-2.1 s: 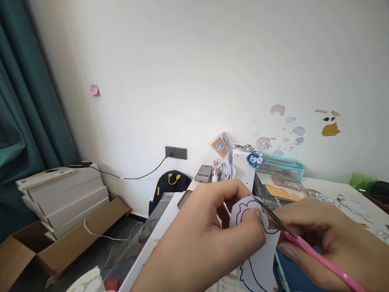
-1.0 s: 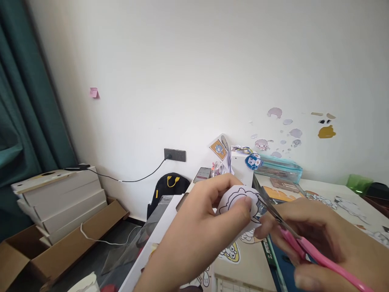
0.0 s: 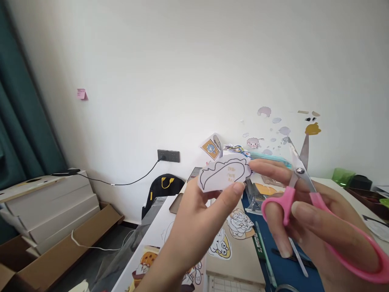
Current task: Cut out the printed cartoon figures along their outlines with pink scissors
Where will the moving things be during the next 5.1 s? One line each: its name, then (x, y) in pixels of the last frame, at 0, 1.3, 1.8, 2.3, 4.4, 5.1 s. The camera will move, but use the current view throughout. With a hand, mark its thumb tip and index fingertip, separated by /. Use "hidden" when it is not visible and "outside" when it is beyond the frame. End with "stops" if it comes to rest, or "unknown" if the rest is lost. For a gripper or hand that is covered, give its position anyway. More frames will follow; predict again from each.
pink-handled scissors: (305, 183) hidden hidden (271, 230) hidden (286, 185)
white paper cutout with black wavy outline: (225, 174) (223, 185) (218, 186) (216, 185) (216, 183) (231, 177)
left hand: (245, 181)/(244, 190) (246, 192)/(250, 230) (241, 193)/(245, 219) (238, 196)/(241, 218) (234, 193)/(232, 224) (249, 187)/(238, 208)

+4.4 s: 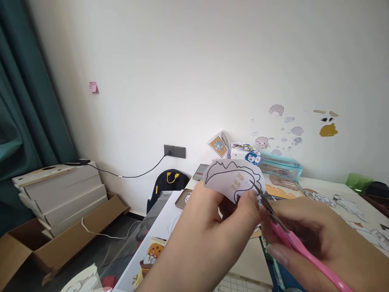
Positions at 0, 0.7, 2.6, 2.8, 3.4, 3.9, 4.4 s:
pink-handled scissors: hidden (309, 187) (289, 195) (281, 200) (302, 186) (291, 184) (280, 186)
white paper cutout with black wavy outline: (233, 179) (245, 174) (234, 189) (231, 200) (247, 192) (223, 181) (226, 182)
left hand: (253, 191)/(252, 224) (265, 186)/(253, 208) (221, 208)/(217, 177) (242, 205)/(235, 181) (255, 191)/(249, 182) (229, 167)/(226, 166) (228, 166)/(227, 164)

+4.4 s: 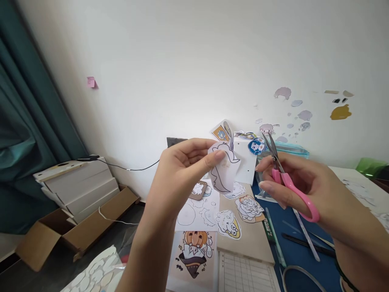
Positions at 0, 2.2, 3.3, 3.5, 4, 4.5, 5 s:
pink-handled scissors: (281, 170) (282, 205) (281, 206) (278, 201) (271, 191) (280, 196) (287, 203)
white paper cutout with black wavy outline: (223, 167) (261, 212) (259, 209) (255, 208) (243, 177) (242, 177) (243, 180)
left hand: (225, 151)/(224, 149) (259, 177)/(256, 185) (258, 176)/(254, 187) (259, 176)/(253, 182) (265, 166)/(256, 178) (264, 166)/(263, 184) (267, 173)/(265, 194)
right hand: (255, 183)/(261, 177) (267, 221)/(272, 222) (264, 220)/(284, 219) unknown

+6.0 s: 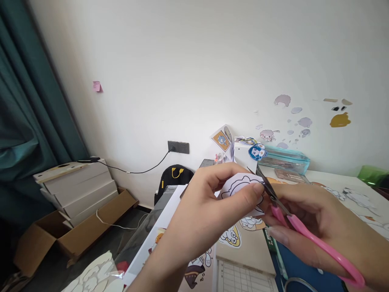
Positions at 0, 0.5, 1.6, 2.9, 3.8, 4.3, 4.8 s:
pink-handled scissors: (286, 213) (275, 203) (266, 255) (273, 271) (273, 270) (274, 268) (277, 271)
white paper cutout with black wavy outline: (242, 189) (239, 181) (242, 231) stops
left hand: (267, 184)/(263, 205) (262, 183)/(253, 190) (256, 242)/(260, 244) (254, 233)/(254, 238) (256, 234)/(254, 244) (256, 232)/(255, 245) (257, 237)/(259, 252)
right hand: (269, 233)/(270, 230) (256, 214)/(265, 214) (251, 262)/(257, 261) (254, 283)/(258, 280) (258, 281)/(259, 277) (262, 283)/(261, 274) (265, 285)/(264, 276)

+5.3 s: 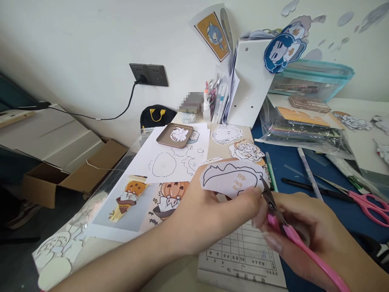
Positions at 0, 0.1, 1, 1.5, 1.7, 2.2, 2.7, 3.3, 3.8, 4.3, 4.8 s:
pink-handled scissors: (281, 222) (281, 222) (280, 221) (286, 216) (292, 218) (289, 214) (291, 218) (287, 219) stops
white paper cutout with black wavy outline: (233, 178) (233, 179) (232, 177) (238, 176) (244, 180) (245, 179) (243, 184) stops
left hand: (260, 193)/(259, 225) (260, 193)/(257, 222) (256, 194)/(254, 219) (257, 180)/(257, 181) (258, 187)/(262, 208) (265, 183)/(266, 205) (268, 189)/(268, 207) (267, 189)/(268, 212) (266, 188)/(269, 208) (272, 194)/(274, 213) (271, 191)/(271, 209)
right hand: (261, 234)/(261, 237) (259, 238)/(263, 241) (259, 232)/(262, 237) (268, 240)/(273, 237) (273, 249)/(275, 238) (270, 237)/(275, 233) (274, 238)/(274, 235) (273, 237)/(277, 242) (269, 232)/(273, 239) (268, 234)/(265, 237) (265, 234)/(265, 238)

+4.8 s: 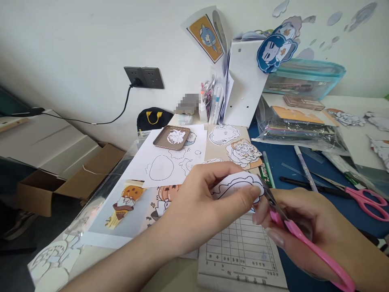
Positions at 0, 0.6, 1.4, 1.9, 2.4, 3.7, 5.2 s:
pink-handled scissors: (283, 218) (285, 221) (282, 217) (311, 190) (311, 194) (329, 190) (292, 233)
white paper cutout with black wavy outline: (238, 187) (240, 189) (239, 188) (237, 177) (234, 168) (235, 163) (241, 173)
left hand: (267, 192)/(268, 210) (264, 198)/(268, 219) (266, 192)/(262, 212) (255, 187)/(253, 191) (256, 177)/(249, 191) (256, 182)/(254, 197) (267, 197)/(267, 235)
right hand: (265, 235)/(264, 240) (273, 243)/(270, 242) (267, 240)/(260, 237) (282, 201)/(265, 186) (281, 203)/(255, 174) (298, 197)/(283, 188) (271, 261)/(267, 236)

